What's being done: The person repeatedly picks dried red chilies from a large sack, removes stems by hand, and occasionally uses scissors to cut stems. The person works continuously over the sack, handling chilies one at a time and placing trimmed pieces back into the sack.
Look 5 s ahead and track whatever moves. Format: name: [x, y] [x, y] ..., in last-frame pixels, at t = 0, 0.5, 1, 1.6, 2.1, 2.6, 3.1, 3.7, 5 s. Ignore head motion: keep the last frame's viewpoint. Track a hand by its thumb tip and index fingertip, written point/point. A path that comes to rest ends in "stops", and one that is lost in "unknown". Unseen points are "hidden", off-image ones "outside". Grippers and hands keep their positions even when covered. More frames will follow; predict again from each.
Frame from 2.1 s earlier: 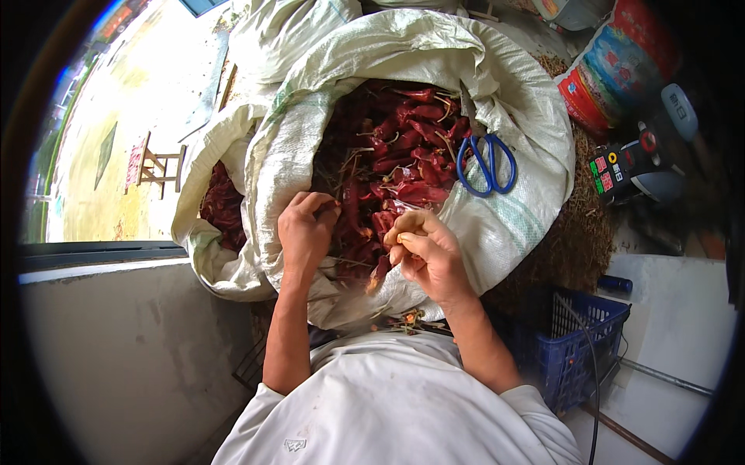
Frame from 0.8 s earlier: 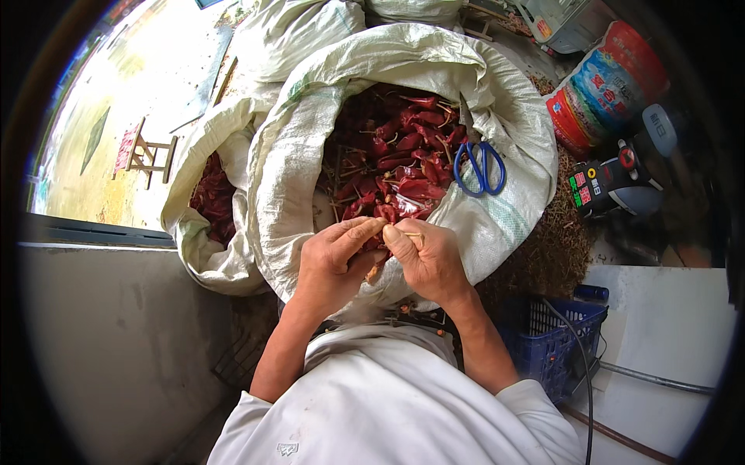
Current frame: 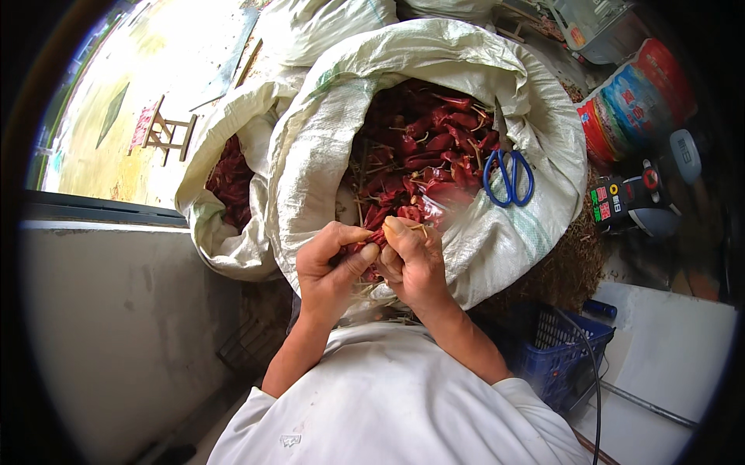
blue-handled scissors: [505, 160] [505, 160] [502, 141] [524, 184] [436, 231] [386, 226] [456, 168] [508, 148] [508, 148]
bunch of dried red chilies: [365, 242] [327, 234] [324, 226] [336, 224] [343, 228] [342, 232] [341, 227] [324, 209] [371, 228]
left hand: [373, 250]/[369, 237] [322, 220]/[317, 207] [318, 212]/[317, 204] [331, 200]/[332, 189] [341, 205]/[342, 194] [341, 213]/[342, 198] [344, 198]/[347, 193] [317, 185]/[320, 180] [383, 212]/[379, 194]
right hand: [393, 219]/[395, 255] [395, 156]/[400, 159] [487, 165]/[501, 155] [518, 209]/[539, 180] [414, 263]/[439, 202] [375, 254]/[386, 207] [435, 194]/[469, 161] [358, 181]/[377, 167] [420, 200]/[408, 183]

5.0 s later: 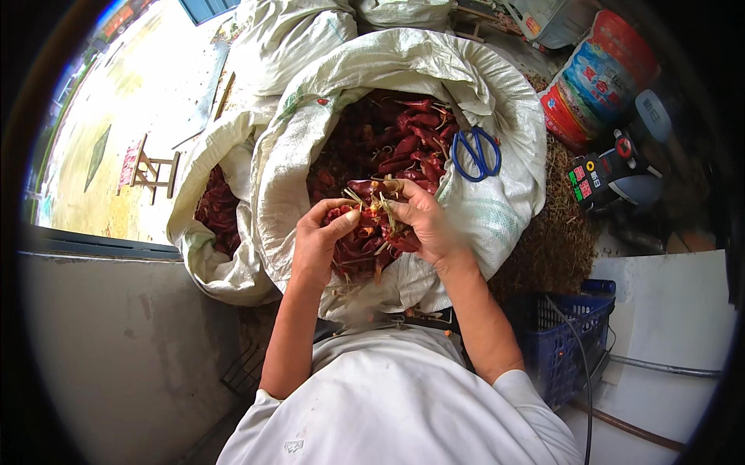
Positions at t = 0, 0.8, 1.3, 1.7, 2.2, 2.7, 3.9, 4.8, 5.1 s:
bunch of dried red chilies: [349, 230] [345, 254] [341, 260] [351, 280] [340, 273] [312, 289] [241, 254] hidden hidden
left hand: [357, 214]/[354, 199] [347, 240]/[342, 222] [344, 251]/[342, 230] [360, 291]/[359, 270] [348, 284]/[347, 265] [322, 303]/[326, 287] [226, 228]/[226, 218] [389, 139]/[393, 114] [369, 172]/[361, 160]
right hand: [391, 198]/[379, 185] [356, 246]/[356, 237] [350, 264]/[361, 258] [360, 277]/[381, 284] [353, 269]/[375, 279] [342, 270]/[363, 309] [375, 324]/[380, 318] [368, 305]/[371, 305] [370, 304]/[372, 302]

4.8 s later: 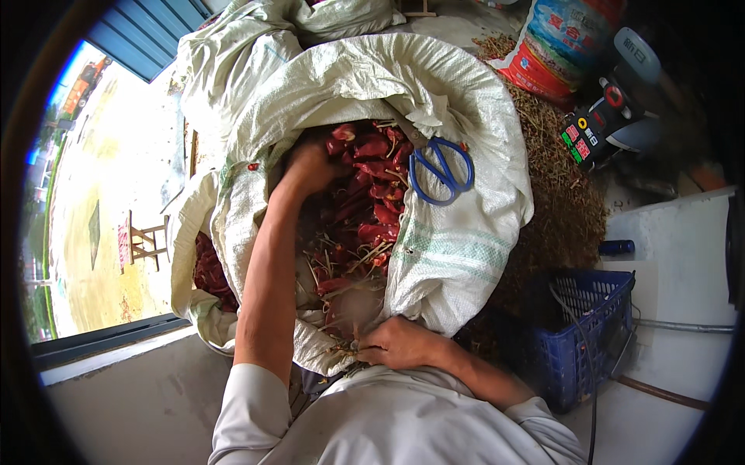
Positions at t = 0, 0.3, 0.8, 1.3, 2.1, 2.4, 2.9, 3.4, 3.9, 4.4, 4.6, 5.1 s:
large white woven sack of chilies: [372, 198] [363, 197] [358, 211] [363, 208] [378, 213] [391, 198] [394, 193] [370, 211] [348, 207] stops
smaller white woven sack of chilies: [205, 262] [205, 262] [205, 262] [219, 282] [228, 294] [215, 298] [208, 301] [179, 301] [218, 267] [214, 270] [213, 271] [207, 267]
left hand: [346, 170]/[343, 139] [332, 216]/[320, 206] [270, 323]/[240, 309] [267, 303]/[264, 300] [218, 281]/[217, 275] [192, 285]/[189, 279] [163, 279]/[157, 271] [194, 313]/[191, 279] [286, 256]/[277, 247] [251, 290]/[246, 283] [255, 296]/[247, 288] [215, 252]/[203, 264]
right hand: [362, 355]/[366, 351] [364, 354]/[366, 349] [372, 338]/[379, 334] [377, 272]/[388, 271] [386, 266]/[396, 260] [413, 253]/[413, 248] [424, 249]/[421, 245] [384, 269]/[395, 261] [370, 279]/[391, 270] [367, 287]/[389, 272] [364, 288]/[387, 273] [371, 298]/[390, 281]

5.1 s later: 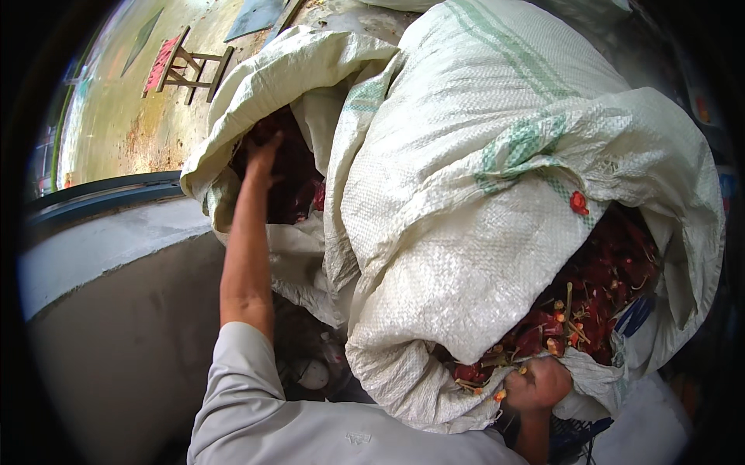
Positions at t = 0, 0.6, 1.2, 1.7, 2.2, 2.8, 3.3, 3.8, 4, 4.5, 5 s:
large white woven sack of chilies: [530, 238] [530, 238] [585, 278] [575, 289] [578, 293] [584, 327] stops
handful of dried red chilies: hidden hidden hidden hidden hidden [531, 383] [493, 389] [482, 428] [501, 436] [459, 274] [489, 407]
left hand: [279, 131]/[251, 134] [279, 103]/[267, 95] [527, 238]/[561, 203] [490, 190]/[492, 162] [534, 210]/[544, 195] [507, 392]/[533, 385] [488, 384]/[504, 365] [482, 433]/[506, 406] [490, 447]/[513, 415] [470, 280]/[464, 254] [482, 401]/[506, 404]
right hand: [502, 370]/[528, 363] [499, 374]/[522, 367] [496, 358]/[513, 362] [501, 360]/[527, 348] [493, 371]/[511, 365] [540, 389]/[528, 383] [490, 413]/[500, 404] [497, 438]/[497, 430] [535, 426]/[516, 434] [525, 417]/[522, 410] [503, 414]/[503, 400]

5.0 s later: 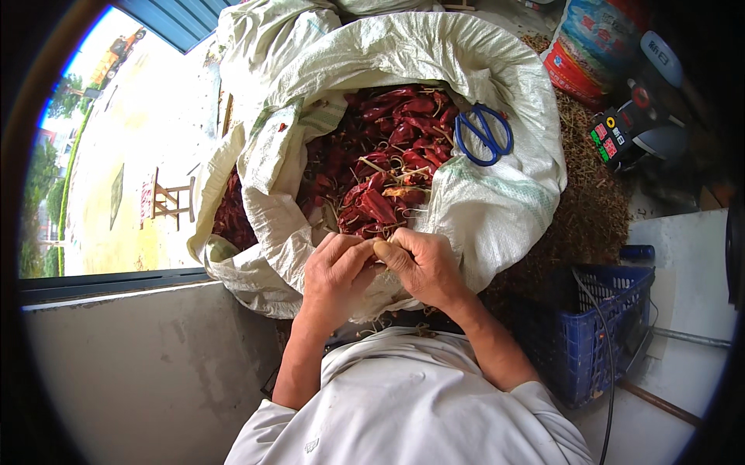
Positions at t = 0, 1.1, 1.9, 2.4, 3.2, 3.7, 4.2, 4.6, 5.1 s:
handful of dried red chilies: [371, 258] [329, 221] [331, 225] [354, 233] [333, 243] [328, 217] [308, 197] [317, 205] [330, 217]
left hand: [375, 265]/[375, 243] [332, 219]/[328, 208] [342, 217]/[338, 205] [358, 240]/[355, 216] [340, 233]/[335, 235] [344, 216]/[333, 202] [325, 192]/[319, 186] [330, 165]/[324, 151] [331, 214]/[329, 195]
right hand: [375, 250]/[395, 257] [398, 215]/[405, 207] [411, 193]/[413, 200] [368, 234]/[387, 228] [459, 183]/[449, 209] [397, 228]/[388, 227] [376, 239]/[380, 240] [375, 244]/[378, 247] [356, 246]/[375, 237]

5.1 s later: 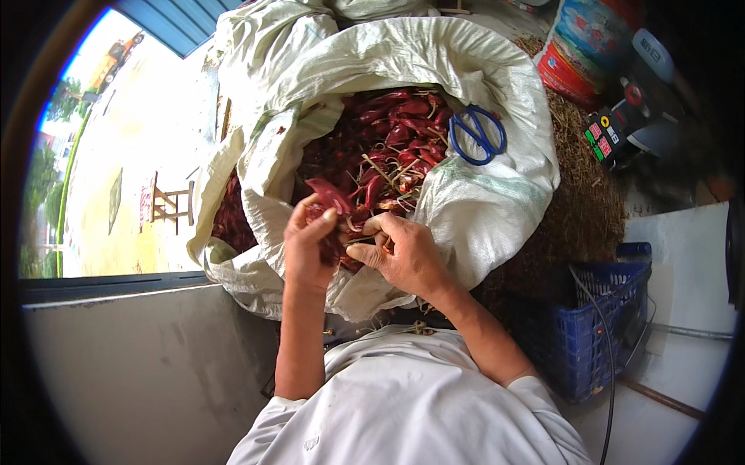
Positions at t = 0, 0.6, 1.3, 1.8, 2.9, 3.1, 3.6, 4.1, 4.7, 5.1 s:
handful of dried red chilies: [331, 215] [378, 270] [343, 256] [271, 253] hidden hidden hidden hidden hidden hidden
few dried red chilies: hidden hidden hidden hidden [365, 235] [363, 244] [355, 247] [347, 251] [335, 192] [373, 258]
left hand: [332, 213]/[330, 194] [386, 285]/[374, 245] [355, 251]/[351, 244] [261, 236]/[258, 221] [357, 248]/[358, 229] [357, 252]/[360, 230] [377, 292]/[377, 279] [344, 240]/[351, 240] [338, 201]/[333, 182] [368, 266]/[373, 243]
right hand: [356, 243]/[374, 235] [382, 272]/[410, 279] [436, 192]/[434, 214] [372, 226]/[383, 225] [378, 226]/[379, 223] [373, 238]/[370, 242] [377, 284]/[404, 284] [450, 222]/[442, 243] [409, 241]/[402, 266] [388, 250]/[385, 273]

